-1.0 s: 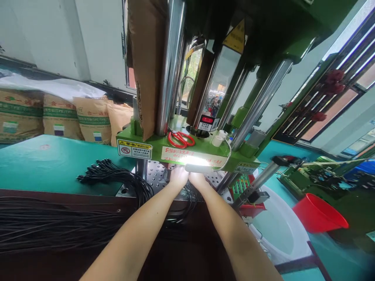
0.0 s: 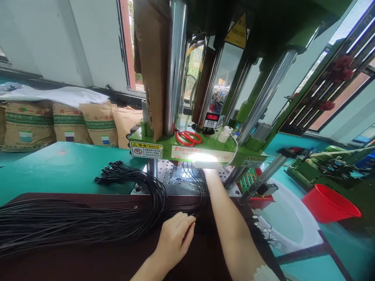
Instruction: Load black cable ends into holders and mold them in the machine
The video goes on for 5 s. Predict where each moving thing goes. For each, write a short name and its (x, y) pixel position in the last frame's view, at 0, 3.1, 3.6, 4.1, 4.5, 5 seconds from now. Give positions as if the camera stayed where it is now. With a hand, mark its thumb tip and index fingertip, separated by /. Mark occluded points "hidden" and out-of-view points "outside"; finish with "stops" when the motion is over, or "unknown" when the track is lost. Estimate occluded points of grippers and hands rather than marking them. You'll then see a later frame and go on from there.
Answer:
bunch of black cables with metal plugs: hidden (211, 222) (211, 222) (211, 222) (206, 208) (213, 203)
right hand: (199, 155)/(196, 155) (256, 278)/(254, 262) outside/(257, 266) outside/(280, 272) outside/(283, 276) (261, 230)/(253, 213)

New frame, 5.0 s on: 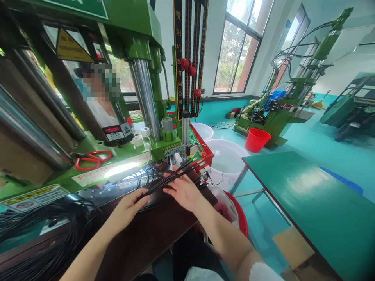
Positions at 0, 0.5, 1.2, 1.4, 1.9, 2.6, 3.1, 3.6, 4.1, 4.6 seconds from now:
slotted metal holder bar: hidden hidden hidden hidden hidden hidden (161, 183) (178, 186) (174, 185) (173, 185)
bunch of black cables with metal plugs: (164, 181) (174, 228) (195, 219) (197, 215) (189, 218) (177, 213) (166, 214) (177, 211) stops
left hand: (152, 196)/(151, 200) (170, 265)/(174, 257) (182, 205)/(181, 210) (177, 232)/(179, 235) (187, 219)/(189, 228) (174, 201)/(175, 207) (161, 201)/(162, 207) (183, 203)/(178, 209) stops
right hand: (177, 180)/(174, 171) (164, 221)/(155, 229) (197, 205)/(193, 199) (192, 205)/(186, 204) (177, 192)/(163, 187) (163, 185)/(157, 184) (169, 187)/(167, 185) (187, 190)/(181, 186) (183, 196)/(179, 188) (183, 196)/(179, 188)

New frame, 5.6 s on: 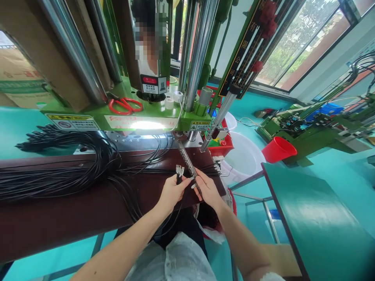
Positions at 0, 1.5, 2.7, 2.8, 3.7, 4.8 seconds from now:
slotted metal holder bar: (189, 165) (187, 170) (185, 171) (184, 171) (181, 173) (179, 176)
bunch of black cables with metal plugs: (179, 183) (175, 191) (174, 191) (174, 191) (175, 193) (174, 197)
left hand: (192, 178)/(184, 183) (174, 167)/(171, 174) (163, 164)/(166, 171) (170, 166)/(170, 174) (168, 166)/(168, 178) (170, 170)/(162, 182)
right hand: (197, 177)/(192, 168) (196, 178)/(190, 169) (196, 178)/(190, 170) (196, 178)/(189, 170) (194, 181)/(187, 172) (193, 183)/(185, 174)

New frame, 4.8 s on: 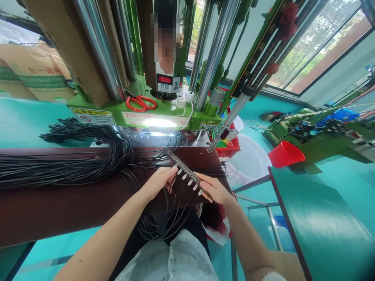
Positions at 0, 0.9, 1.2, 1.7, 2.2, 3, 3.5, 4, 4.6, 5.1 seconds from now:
slotted metal holder bar: (189, 174) (196, 167) (198, 166) (190, 157) (176, 152) stops
bunch of black cables with metal plugs: (180, 195) (185, 177) (186, 176) (186, 172) (181, 168) stops
bunch of black cables: (168, 145) (168, 145) (168, 145) (168, 145) (168, 145) (168, 145) (168, 145) (167, 134) (169, 136) (171, 135)
left hand: (179, 168)/(171, 179) (202, 184)/(200, 187) (202, 183)/(201, 186) (176, 165)/(174, 165) (154, 154)/(152, 154) (166, 145)/(162, 136) (163, 135)/(159, 132) (164, 136)/(161, 133) (172, 132)/(172, 132) (173, 126)/(178, 127)
right hand: (201, 183)/(193, 174) (205, 174)/(198, 169) (204, 173)/(198, 169) (202, 163)/(198, 162) (193, 148)/(188, 147) (189, 134)/(185, 131) unknown

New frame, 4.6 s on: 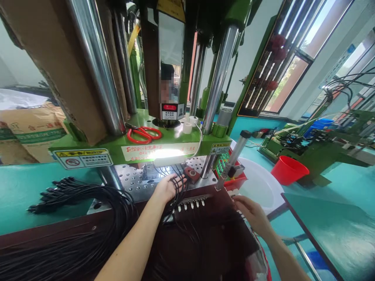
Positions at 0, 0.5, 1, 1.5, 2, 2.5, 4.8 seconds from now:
slotted metal holder bar: hidden hidden hidden (177, 174) (183, 193) (176, 192) (167, 187)
bunch of black cables with metal plugs: (190, 219) (190, 219) (190, 219) (190, 219) (190, 219) (190, 219) (178, 183)
bunch of black cables: (176, 183) (179, 184) (181, 180) (178, 234) (1, 216) (76, 194) hidden
left hand: (177, 176)/(177, 176) (177, 170)/(182, 169) (178, 167)/(184, 166) (188, 241)/(193, 247) (21, 197)/(9, 198) (80, 187)/(62, 206) (159, 171)/(157, 168)

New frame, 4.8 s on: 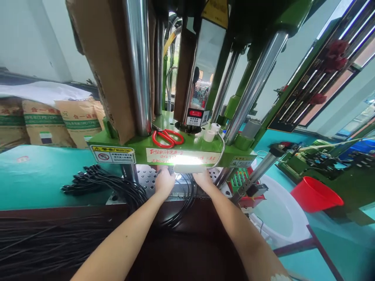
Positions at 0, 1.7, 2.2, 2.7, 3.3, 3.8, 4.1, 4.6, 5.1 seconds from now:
bunch of black cables with metal plugs: (189, 190) (187, 193) (186, 197) (187, 194) stops
left hand: (173, 174)/(172, 171) (182, 170)/(182, 170) (182, 169)/(182, 168) (182, 168)/(183, 168) (180, 176)/(181, 168) (178, 174)/(177, 166) (178, 175)/(176, 166) (187, 194)/(186, 180) (176, 231)/(182, 226)

